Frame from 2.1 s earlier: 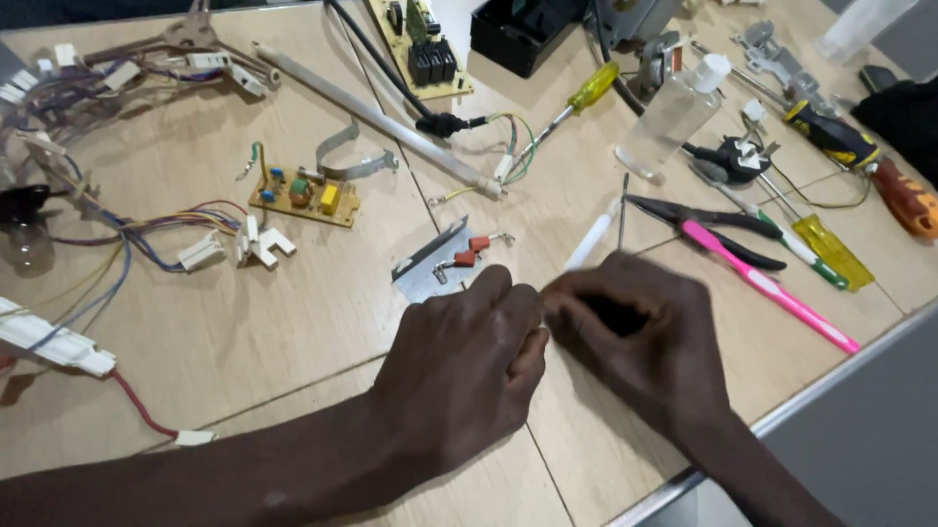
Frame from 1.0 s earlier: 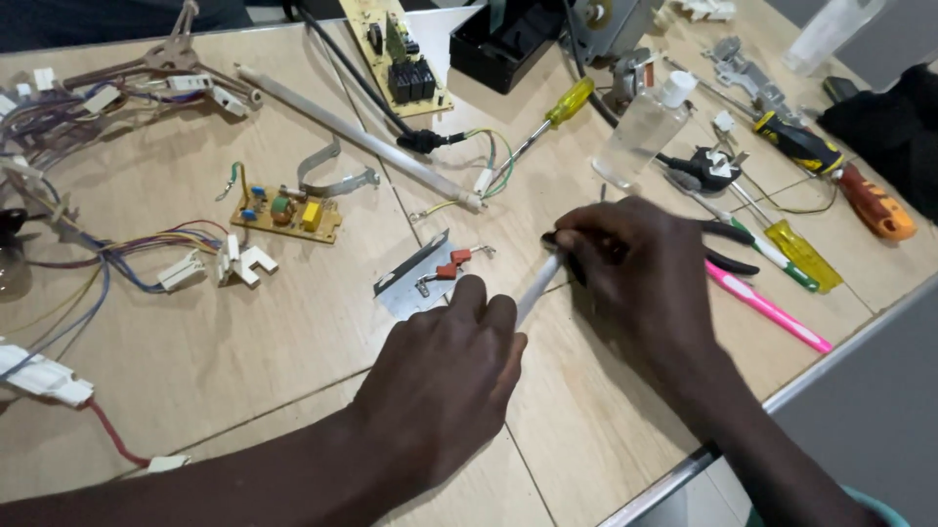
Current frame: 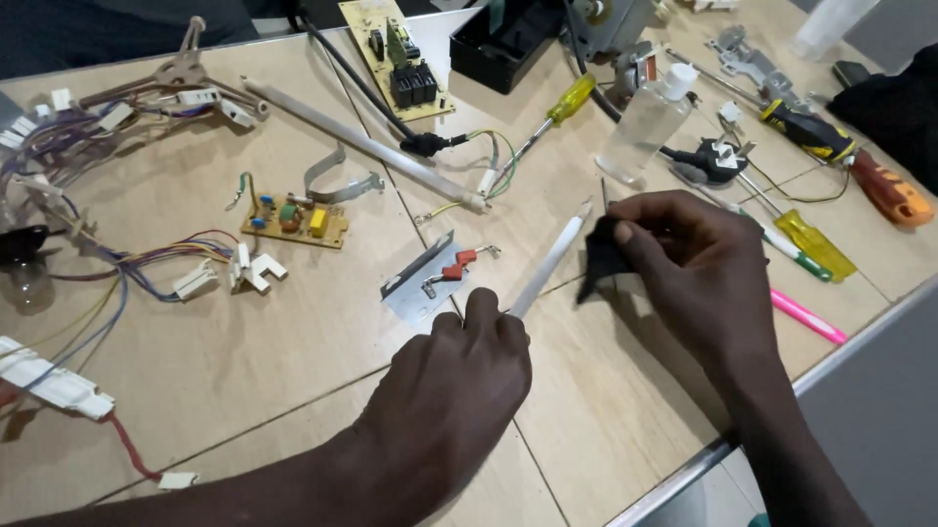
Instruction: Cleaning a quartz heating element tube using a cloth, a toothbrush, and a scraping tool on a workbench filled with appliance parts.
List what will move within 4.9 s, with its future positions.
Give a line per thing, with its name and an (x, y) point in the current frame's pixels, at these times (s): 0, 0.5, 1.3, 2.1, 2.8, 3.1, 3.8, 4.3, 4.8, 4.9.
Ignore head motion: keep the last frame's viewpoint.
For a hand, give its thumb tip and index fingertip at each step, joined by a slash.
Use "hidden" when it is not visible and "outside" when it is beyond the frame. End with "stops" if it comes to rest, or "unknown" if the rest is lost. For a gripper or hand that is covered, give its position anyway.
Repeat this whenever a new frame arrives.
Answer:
white quartz heating tube: (528, 297) (556, 244) (524, 300) (530, 292) (525, 299) (535, 284) (573, 343) stops
small black cloth: (602, 255) (527, 301) (546, 256) (621, 193) (536, 258) (516, 306) (669, 207) (645, 186) (652, 187) (657, 190)
left hand: (456, 363)/(482, 369) (472, 360)/(487, 365) (478, 360)/(487, 359) (482, 359)/(483, 362) (490, 365)/(491, 363) (495, 364)/(501, 331) (540, 399)/(527, 401) (553, 370)/(522, 401) (549, 370)/(526, 409) (559, 357)/(533, 405)
right hand: (617, 230)/(612, 213) (531, 309)/(512, 280) (566, 274)/(528, 248) (647, 196)/(630, 163) (552, 261)/(525, 259) (518, 351)/(496, 320) (705, 211)/(699, 228) (686, 183)/(665, 199) (676, 168)/(664, 199) (680, 148)/(661, 198)

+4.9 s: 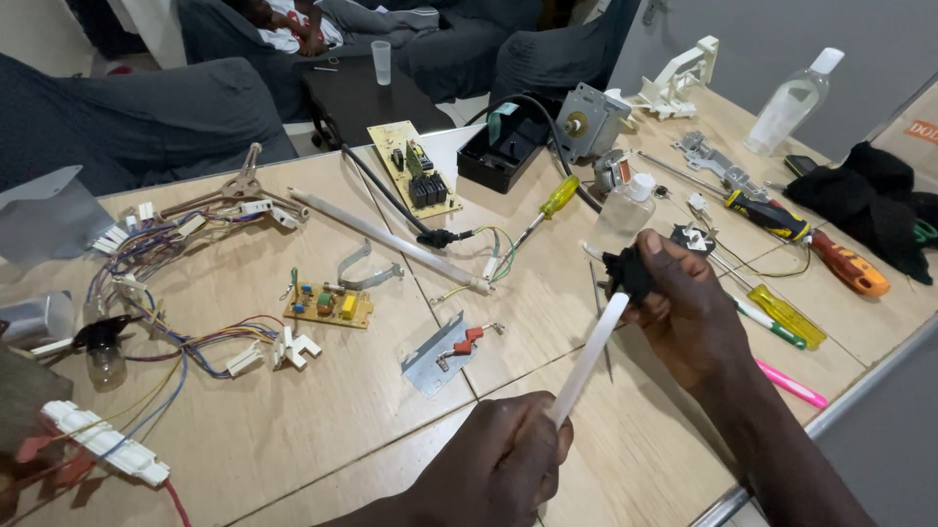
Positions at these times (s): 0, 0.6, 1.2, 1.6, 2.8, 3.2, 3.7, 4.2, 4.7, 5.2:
white quartz heating tube: (567, 397) (569, 383) (571, 380) (573, 380) (577, 382) (578, 381) (580, 380) (579, 382) (578, 379) (578, 362)
small black cloth: (629, 274) (619, 282) (662, 271) (657, 265) (663, 297) (664, 301) (664, 299) (663, 301) (661, 302) (680, 295)
left hand: (557, 414)/(537, 457) (568, 402)/(530, 452) (566, 402)/(530, 450) (569, 398)/(533, 454) (570, 396)/(545, 470) (571, 395)/(548, 469) (574, 397)/(549, 463) (571, 398)/(547, 461) (571, 396)/(546, 466) (563, 383)/(548, 459)
right hand: (642, 242)/(633, 280) (628, 270)/(610, 279) (684, 223)/(657, 255) (682, 222)/(655, 253) (649, 260)/(633, 270) (647, 261)/(639, 282) (644, 257)/(644, 285) (644, 259)/(640, 282) (645, 266)/(633, 273) (674, 246)/(656, 258)

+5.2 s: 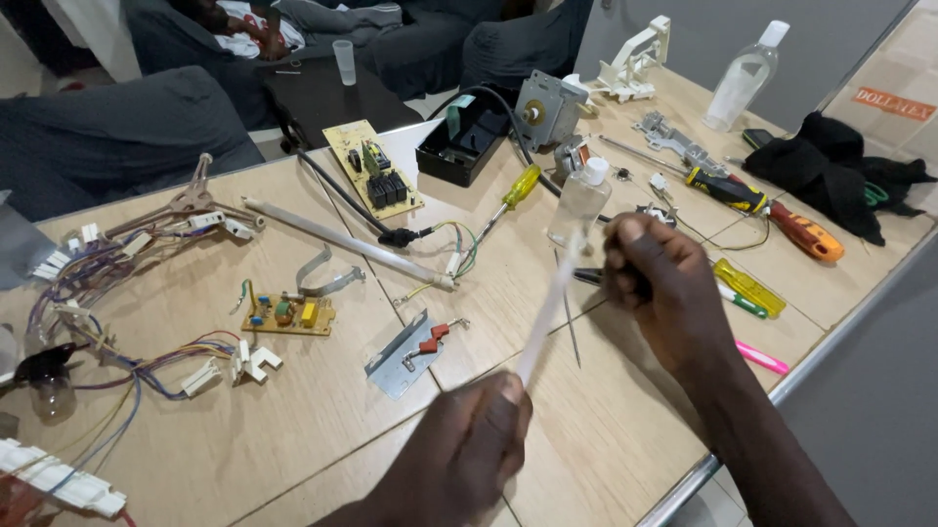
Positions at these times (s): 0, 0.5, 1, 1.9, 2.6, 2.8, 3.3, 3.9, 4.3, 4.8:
white quartz heating tube: (531, 356) (543, 360) (466, 256) (481, 317) (490, 305) (488, 325) (482, 337) (483, 334) (492, 352) (494, 359)
small black cloth: (633, 278) (665, 253) (664, 252) (664, 254) (656, 255) (657, 254) (655, 254) (656, 254) (652, 262) (585, 312)
left hand: (516, 378)/(506, 456) (535, 412)/(516, 450) (516, 339)/(505, 334) (484, 282)/(525, 324) (500, 296)/(532, 326) (495, 294)/(527, 331) (487, 293)/(523, 332) (489, 299)/(526, 334) (486, 329)/(517, 386) (481, 339)/(514, 403)
right hand: (623, 230)/(608, 243) (625, 223)/(621, 245) (623, 226)/(617, 246) (621, 227)/(615, 245) (618, 229)/(612, 244) (618, 229)/(612, 244) (617, 228)/(612, 241) (616, 230)/(612, 243) (605, 235)/(601, 256) (571, 272)/(568, 275)

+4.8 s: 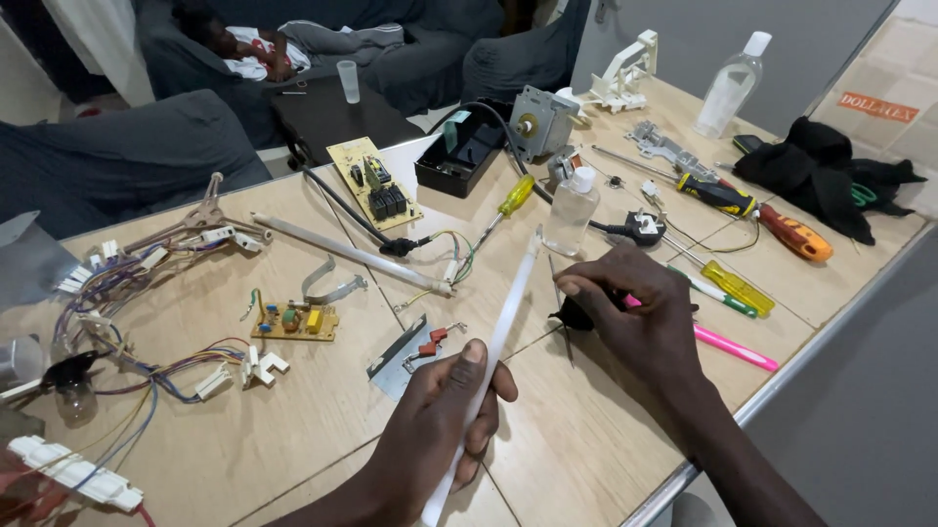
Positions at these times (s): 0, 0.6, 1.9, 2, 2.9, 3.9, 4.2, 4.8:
white quartz heating tube: (491, 359) (491, 361) (481, 371) (482, 370) (481, 385) (484, 383) (481, 394) (479, 401)
small black cloth: (576, 313) (577, 310) (506, 361) (508, 347) (499, 364) (497, 352) (511, 345) (481, 365)
left hand: (478, 340)/(510, 400) (483, 345)/(510, 403) (478, 341)/(511, 394) (477, 344)/(511, 395) (474, 338)/(514, 406) (489, 355)/(519, 412) (491, 360)/(518, 410) (491, 361)/(513, 420)
right hand: (562, 277)/(559, 279) (580, 270)/(580, 272) (507, 348)/(488, 344) (521, 326)/(507, 325) (518, 367)/(472, 354) (563, 312)/(562, 289) (536, 322)/(547, 296) (526, 364)/(478, 342)

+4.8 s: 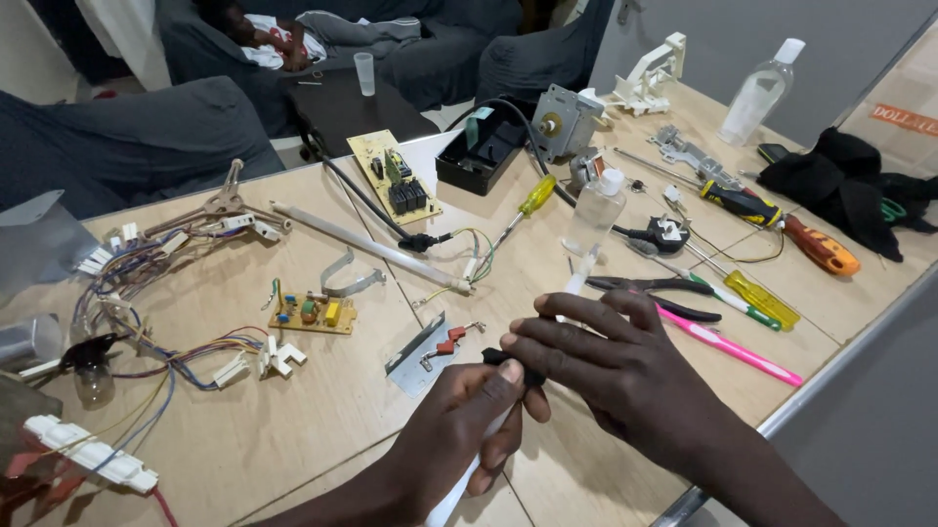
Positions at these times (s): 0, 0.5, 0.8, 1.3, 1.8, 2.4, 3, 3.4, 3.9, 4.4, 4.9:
white quartz heating tube: (510, 403) (502, 440) (457, 510) (559, 365) (553, 374) (553, 376) (559, 379) (558, 379) (552, 376) (552, 379) (559, 386)
small black cloth: (513, 366) (529, 384) (526, 379) (578, 320) (774, 179) (592, 300) (594, 308) (599, 308) (599, 318) (604, 324) (595, 315)
left hand: (524, 362)/(544, 423) (531, 379)/(545, 443) (547, 388)/(545, 435) (549, 390)/(547, 439) (544, 387)/(550, 441) (537, 383)/(561, 439) (553, 393)/(549, 450) (551, 391)/(551, 450) (550, 390)/(543, 447) (534, 377)/(553, 450) (549, 388)/(553, 461)
right hand: (559, 367)/(511, 342) (574, 366)/(529, 363) (570, 371)/(526, 358) (605, 320)/(581, 316) (806, 193)/(790, 189) (600, 301)/(575, 330) (612, 292)/(577, 325) (606, 315)/(579, 319) (604, 314)/(575, 333) (656, 310)/(586, 290) (610, 327)/(584, 328)

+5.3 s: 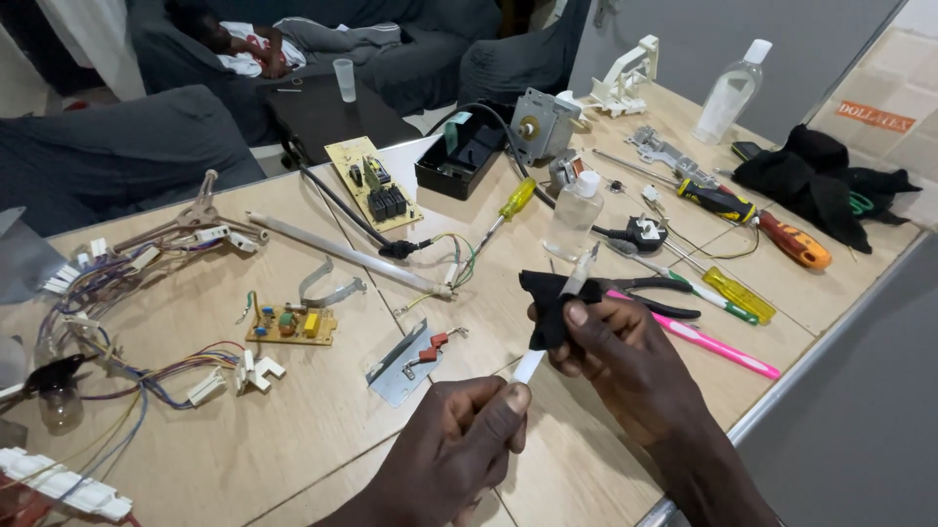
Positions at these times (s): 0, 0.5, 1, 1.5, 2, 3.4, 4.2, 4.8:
white quartz heating tube: (525, 370) (529, 375) (531, 375) (541, 396) (533, 378) (528, 373) (563, 400) (567, 409)
small black cloth: (553, 303) (559, 308) (547, 316) (592, 312) (576, 309) (554, 341) (602, 338) (593, 336)
left hand: (525, 385)/(515, 447) (526, 390)/(516, 452) (533, 392)/(517, 454) (525, 375)/(512, 460) (532, 402)/(501, 434) (537, 405)/(507, 410) (556, 404)/(521, 482) (549, 412)/(533, 485)
right hand: (565, 313)/(557, 354) (573, 309)/(557, 353) (557, 300)/(553, 361) (600, 323)/(571, 313) (588, 309)/(570, 327) (563, 343)/(525, 352) (624, 330)/(586, 345) (601, 355)/(565, 355)

